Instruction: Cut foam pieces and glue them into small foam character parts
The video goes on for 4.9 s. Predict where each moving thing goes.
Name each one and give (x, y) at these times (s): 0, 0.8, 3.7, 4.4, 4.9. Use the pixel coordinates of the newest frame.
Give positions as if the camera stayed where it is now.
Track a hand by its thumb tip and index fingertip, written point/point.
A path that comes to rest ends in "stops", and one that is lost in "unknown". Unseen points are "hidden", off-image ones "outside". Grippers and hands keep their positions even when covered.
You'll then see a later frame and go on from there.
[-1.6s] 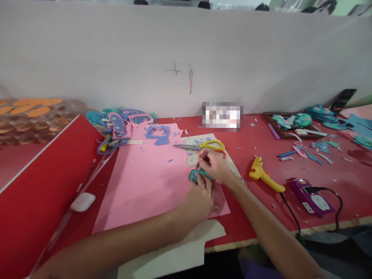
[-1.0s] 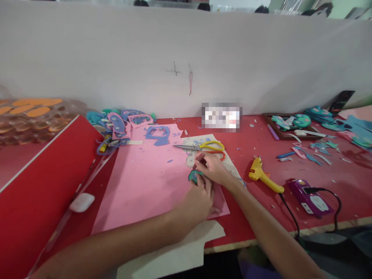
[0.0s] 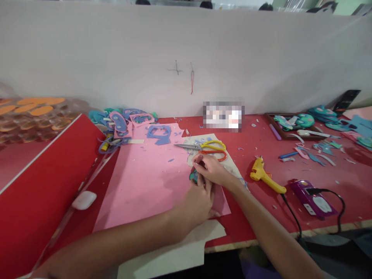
teal foam character piece: (194, 177) (193, 177) (203, 178) (188, 153) (176, 149)
dark red pen: (196, 163) (195, 166) (207, 161) (215, 143) (201, 155)
left hand: (218, 211)/(212, 182) (221, 214)/(212, 183) (199, 169)/(200, 177) (178, 144)/(181, 146) (193, 155)/(199, 155)
right hand: (195, 165)/(196, 167) (193, 168)/(194, 172) (207, 159)/(210, 164) (219, 141)/(216, 143) (202, 160)/(205, 163)

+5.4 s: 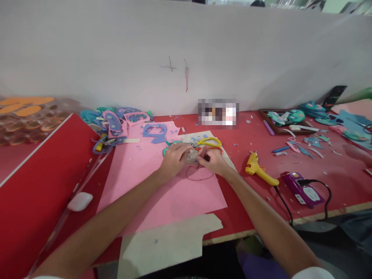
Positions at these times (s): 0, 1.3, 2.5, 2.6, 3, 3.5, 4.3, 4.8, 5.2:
dark red pen: (196, 153) (192, 150) (192, 143) (191, 143) (167, 143) (168, 144) (155, 157) stops
yellow and orange scissors: (199, 143) (199, 143) (199, 143) (199, 143) (199, 143) (199, 144) (195, 132) (195, 136) (214, 139)
left hand: (187, 150)/(193, 150) (191, 156)/(191, 153) (193, 152)/(196, 154) (193, 150)/(195, 156) (181, 159)/(177, 164) (170, 161)/(160, 168) (199, 150)/(198, 154) (199, 154)/(199, 161) (191, 157)/(194, 158)
right hand: (198, 158)/(201, 162) (196, 154)/(188, 149) (209, 145)/(201, 144) (211, 145)/(205, 143) (213, 148)/(206, 144) (219, 150)/(209, 144) (204, 145)/(206, 141) (202, 153)/(200, 144) (204, 144)/(212, 146)

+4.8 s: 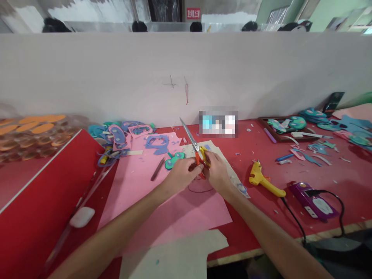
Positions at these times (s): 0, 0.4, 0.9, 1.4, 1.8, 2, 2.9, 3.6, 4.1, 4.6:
yellow and orange scissors: (196, 148) (215, 151) (216, 148) (212, 149) (213, 150) hidden hidden (244, 191) (241, 189) (240, 187)
left hand: (201, 165)/(201, 172) (194, 168)/(196, 169) (193, 172)/(193, 177) (197, 173)/(197, 179) (197, 173)/(198, 177) stops
right hand: (204, 164)/(202, 154) (206, 154)/(214, 156) (212, 154)/(207, 160) (210, 157)/(207, 161) (216, 159)/(210, 163) unknown

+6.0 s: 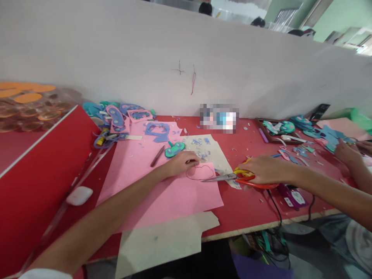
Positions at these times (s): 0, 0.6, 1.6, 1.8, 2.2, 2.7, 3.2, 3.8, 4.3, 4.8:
yellow and orange scissors: (233, 176) (226, 178) (224, 184) (222, 184) (218, 184) (217, 185) (215, 185) (216, 190) (214, 192) (214, 193)
left hand: (199, 162)/(197, 167) (199, 163)/(197, 167) (199, 163)/(196, 167) (199, 162)/(197, 166) (200, 162)/(196, 167) (199, 162)/(196, 166) (199, 161)/(196, 166) (200, 164)/(198, 167) (206, 164)/(207, 167) (199, 158)/(200, 160)
right hand: (243, 178)/(241, 175) (235, 181)/(236, 176) (232, 197)/(234, 186) (230, 198)/(233, 186) (223, 197)/(226, 182) (222, 193)/(226, 181) (220, 192)/(224, 178) (221, 199)/(228, 188) (219, 201)/(226, 192) (218, 203)/(226, 197)

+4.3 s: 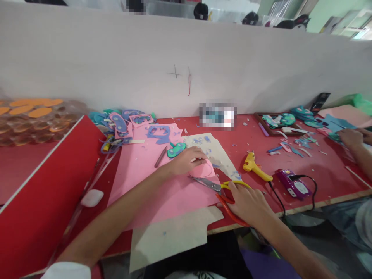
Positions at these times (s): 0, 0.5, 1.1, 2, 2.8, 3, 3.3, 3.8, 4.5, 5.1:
yellow and orange scissors: (217, 188) (217, 188) (222, 189) (213, 186) (213, 187) (214, 185) (213, 185) (214, 185) (213, 184) (210, 182)
left hand: (206, 160)/(208, 164) (200, 155)/(201, 158) (195, 150)/(195, 153) (196, 151)/(197, 153) (196, 150)/(196, 153) (195, 150)/(196, 153) (196, 149)/(194, 153) (189, 142)/(185, 146) (191, 144)/(191, 147) (190, 144)/(191, 147)
right hand: (222, 195)/(229, 187) (222, 198)/(229, 191) (227, 199)/(236, 193) (217, 196)/(224, 191) (216, 196)/(226, 191) (219, 193)/(226, 189) (219, 192)/(225, 190) (218, 193)/(226, 194) (216, 194)/(227, 190) (212, 192)/(223, 190)

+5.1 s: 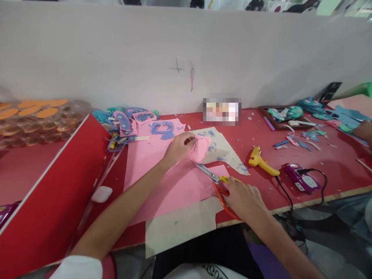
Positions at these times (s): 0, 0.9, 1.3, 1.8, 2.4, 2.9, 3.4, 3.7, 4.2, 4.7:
yellow and orange scissors: (215, 177) (217, 175) (220, 176) (227, 177) (221, 173) (216, 170) stops
left hand: (195, 140)/(195, 143) (188, 136)/(184, 142) (188, 134)/(186, 140) (192, 138)/(194, 138) (192, 139)/(197, 138) (191, 137)/(195, 137) (192, 138)/(196, 138) (191, 137)/(194, 137) (189, 136)/(191, 136) (189, 135)/(191, 136)
right hand: (218, 187)/(228, 185) (218, 184)/(228, 187) (223, 185)/(232, 183) (226, 189)/(239, 182) (221, 182)/(233, 179) (214, 179)/(227, 181) (213, 180)/(224, 180) stops

